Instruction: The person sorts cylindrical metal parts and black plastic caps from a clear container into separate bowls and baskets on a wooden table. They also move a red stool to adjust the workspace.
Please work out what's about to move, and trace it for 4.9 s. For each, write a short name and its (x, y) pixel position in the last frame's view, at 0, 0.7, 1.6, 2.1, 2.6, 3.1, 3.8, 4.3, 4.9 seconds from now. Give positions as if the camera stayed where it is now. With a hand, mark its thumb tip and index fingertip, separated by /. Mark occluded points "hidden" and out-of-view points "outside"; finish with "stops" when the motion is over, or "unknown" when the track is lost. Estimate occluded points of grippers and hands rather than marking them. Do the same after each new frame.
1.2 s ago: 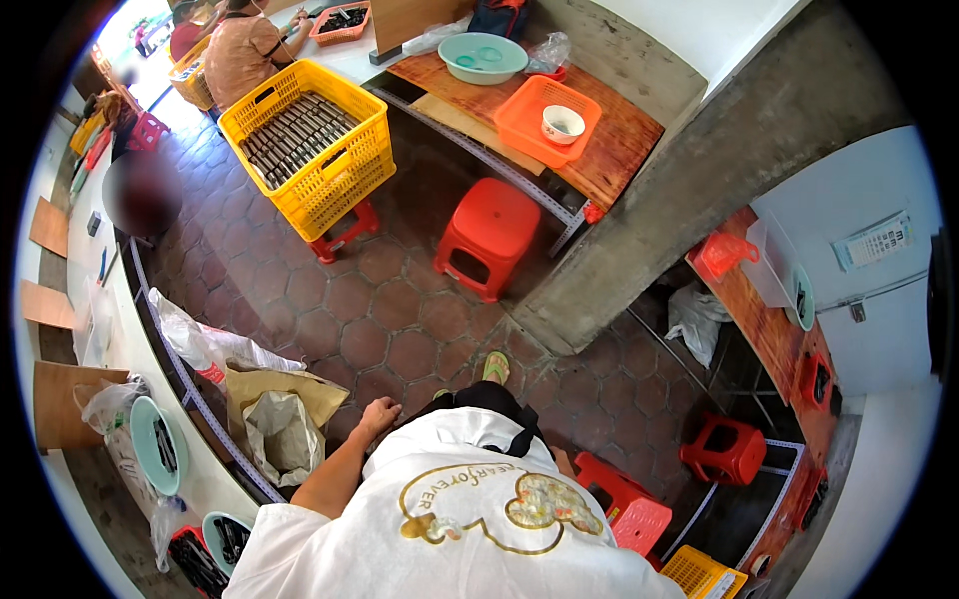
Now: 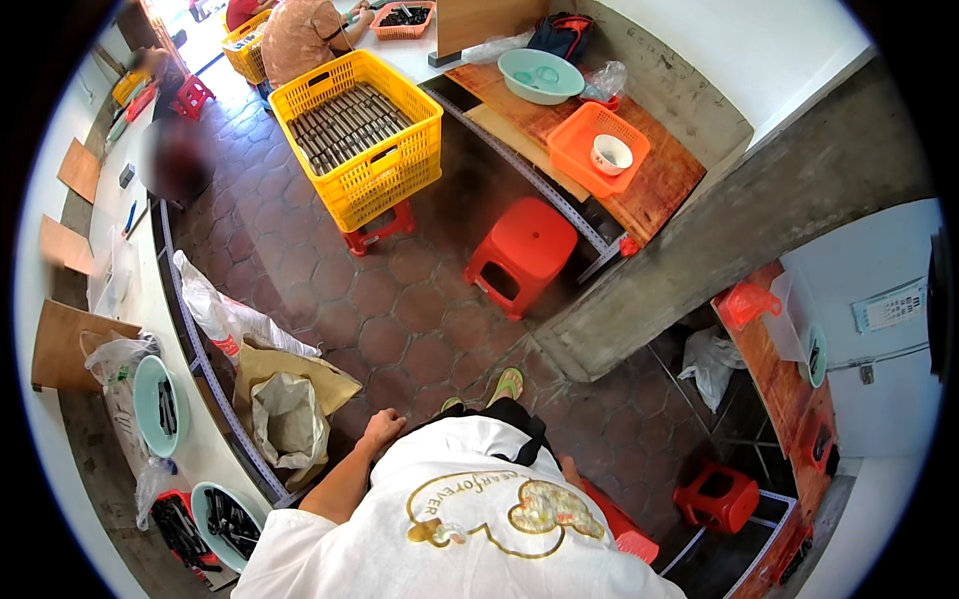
left hand: (404, 420)/(398, 421) (404, 391)/(396, 393) (483, 427)/(472, 427) (454, 433)/(444, 432) (355, 382)/(355, 385) (355, 377)/(354, 383) (395, 394)/(392, 399) (393, 415)/(392, 420) (420, 378)/(415, 381)
right hand: (546, 459)/(548, 459) (529, 485)/(526, 487) (577, 493)/(576, 493) (585, 464)/(584, 471) (512, 386)/(516, 386) (516, 397)/(520, 396) (543, 385)/(545, 383) (548, 380)/(550, 377) (566, 413)/(568, 411)

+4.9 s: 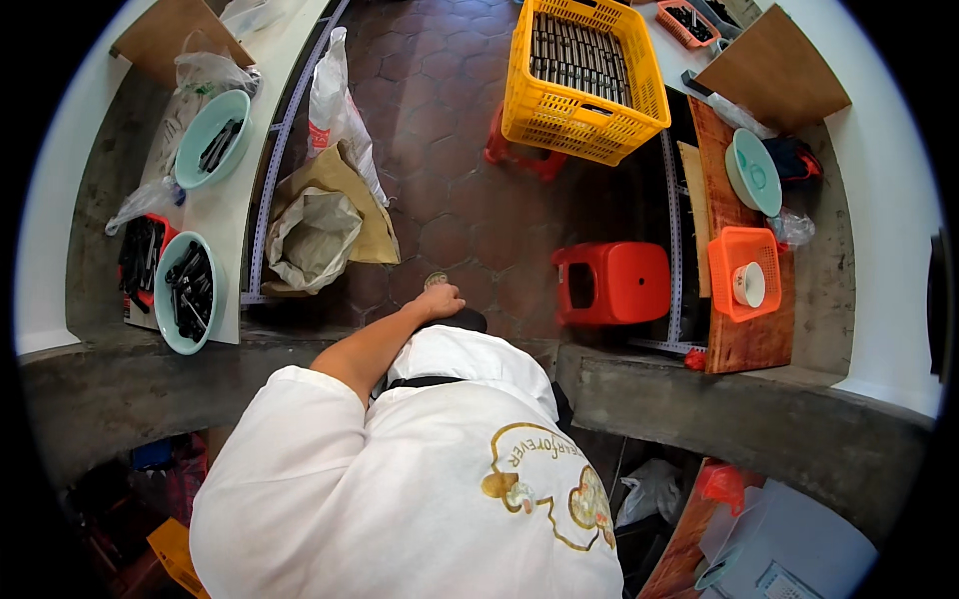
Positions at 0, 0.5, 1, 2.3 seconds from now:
left hand: (458, 304)/(451, 302) (416, 278)/(409, 280) (530, 263)/(521, 263) (468, 283)/(459, 277)
right hand: (536, 430)/(539, 430) (513, 415)/(515, 416) (402, 412)/(394, 410) (499, 427)/(497, 428)

